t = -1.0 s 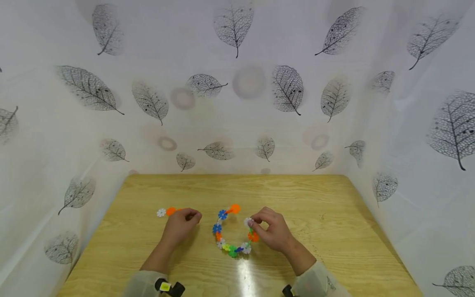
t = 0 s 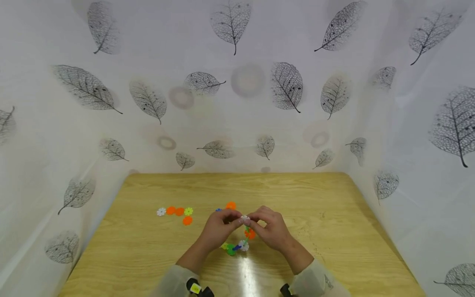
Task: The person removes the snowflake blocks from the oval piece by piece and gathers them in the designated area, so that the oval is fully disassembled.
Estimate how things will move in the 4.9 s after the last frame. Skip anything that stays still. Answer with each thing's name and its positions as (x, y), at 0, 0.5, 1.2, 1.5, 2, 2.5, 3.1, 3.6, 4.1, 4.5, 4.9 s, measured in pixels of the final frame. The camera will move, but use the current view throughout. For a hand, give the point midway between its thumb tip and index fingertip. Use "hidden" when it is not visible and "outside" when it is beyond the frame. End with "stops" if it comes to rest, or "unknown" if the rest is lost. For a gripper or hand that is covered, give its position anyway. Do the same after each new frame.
white snowflake block: (246, 219) (245, 217) (243, 217) (241, 217) (212, 204) (198, 210) (180, 215) (176, 220) stops
orange snowflake block: (250, 234) (251, 231) (253, 226) (251, 225) (254, 225) (257, 224) (259, 224) hidden hidden hidden (258, 224)
white snowflake block: (243, 245) (246, 241) (248, 240) (248, 240) (252, 241) stops
left hand: (244, 220) (243, 218) (241, 218) (236, 214) (209, 204) (195, 211) (175, 214) (171, 221) stops

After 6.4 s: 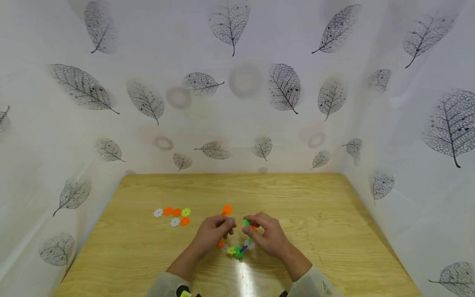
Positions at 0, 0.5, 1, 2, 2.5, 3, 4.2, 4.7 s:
green snowflake block: (246, 223) (245, 225) (244, 229) (237, 223) (222, 212) (218, 215) (181, 220) (169, 221)
orange snowflake block: (253, 228) (251, 230) (249, 233) (242, 225) (247, 225) stops
left hand: (234, 224) (240, 229) (241, 230) (233, 223) (219, 215) (215, 216) (176, 218) (164, 221)

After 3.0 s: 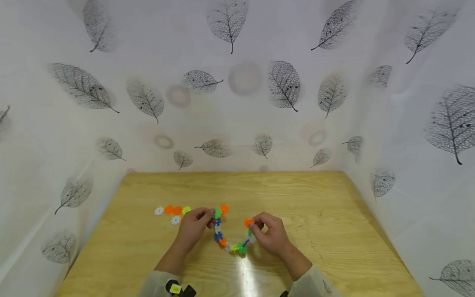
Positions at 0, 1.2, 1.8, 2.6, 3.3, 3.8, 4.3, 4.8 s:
green snowflake block: (217, 213) (181, 218) (169, 219) stops
left hand: (215, 214) (177, 216) (164, 220) (159, 221) (170, 216) (199, 219) (224, 221) (238, 222)

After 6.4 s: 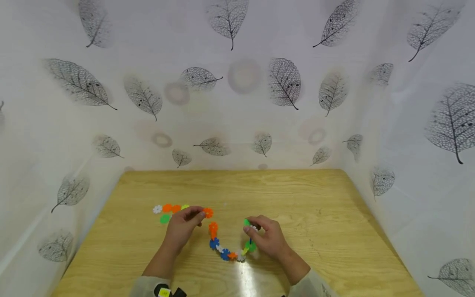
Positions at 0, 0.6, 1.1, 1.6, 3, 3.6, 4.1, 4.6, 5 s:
orange snowflake block: (208, 213) (183, 215) (159, 215) (155, 218) stops
green snowflake block: (246, 223) (246, 222) (248, 221) (247, 222) (244, 219) (244, 220) (239, 221) (238, 225) (235, 224)
white snowflake block: (252, 229) (252, 229) (254, 228) (253, 228) (250, 225) (251, 225) (245, 227) (243, 230) (240, 227)
left hand: (205, 213) (180, 213) (154, 215) (148, 218) (153, 218) (200, 222) (227, 226) (235, 227) (231, 223)
right hand: (245, 227) (245, 227) (246, 225) (246, 225) (242, 223) (241, 222) (237, 226) (234, 229) (240, 229)

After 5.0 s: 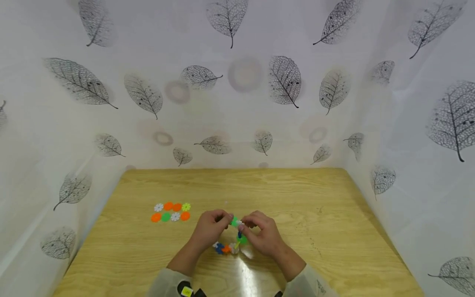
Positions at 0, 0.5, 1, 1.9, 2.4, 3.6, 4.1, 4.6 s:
green snowflake block: (235, 222) (233, 222) (218, 209) (197, 214) (185, 222) hidden (183, 225) (183, 225)
left hand: (232, 221) (230, 221) (219, 210) (193, 214) (182, 223) (187, 223) (223, 224) (236, 223)

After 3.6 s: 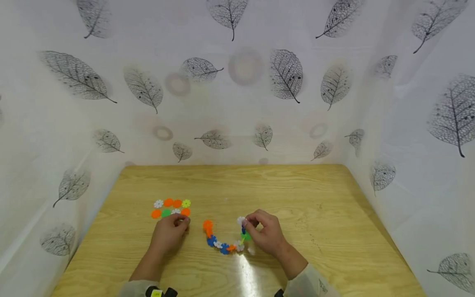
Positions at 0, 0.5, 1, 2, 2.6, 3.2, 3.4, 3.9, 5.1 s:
white snowflake block: (241, 221) (241, 220) (240, 220) (233, 220) (200, 212) (174, 220) stops
left hand: (188, 220) (224, 221) (238, 220) (230, 222) (197, 212) (170, 222) (169, 223) (169, 223) (205, 222)
right hand: (244, 224) (244, 222) (244, 223) (235, 229) stops

